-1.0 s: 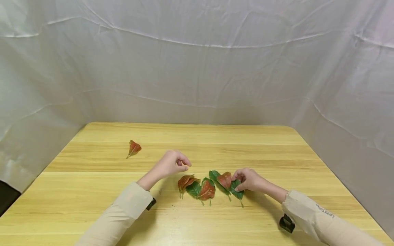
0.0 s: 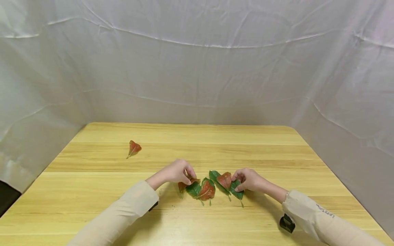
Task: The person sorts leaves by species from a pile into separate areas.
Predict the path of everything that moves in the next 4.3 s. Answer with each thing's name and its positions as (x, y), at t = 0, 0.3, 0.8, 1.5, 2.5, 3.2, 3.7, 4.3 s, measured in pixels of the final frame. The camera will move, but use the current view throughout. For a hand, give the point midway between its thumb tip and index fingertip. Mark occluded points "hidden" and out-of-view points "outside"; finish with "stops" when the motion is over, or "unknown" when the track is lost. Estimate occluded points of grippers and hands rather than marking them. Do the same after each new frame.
green leaf: (237, 190) (237, 190) (237, 189) (240, 183) (236, 165) (232, 153) (231, 150) (229, 150)
right hand: (235, 186) (235, 186) (236, 186) (239, 179) (238, 161) (236, 151) (235, 147) (233, 149)

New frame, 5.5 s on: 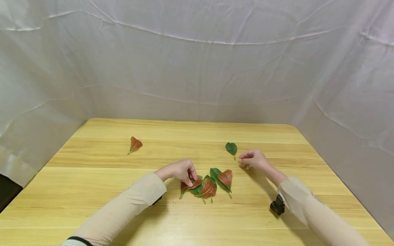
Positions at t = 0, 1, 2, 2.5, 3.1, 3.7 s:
left hand: (195, 184) (195, 183) (195, 183) (197, 179) (207, 168) (222, 168)
right hand: (241, 159) (238, 175) (232, 189) (229, 192) (231, 194) (231, 194)

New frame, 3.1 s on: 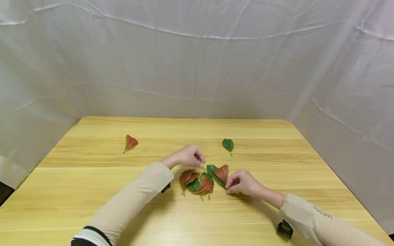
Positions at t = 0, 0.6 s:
left hand: (204, 165) (218, 165)

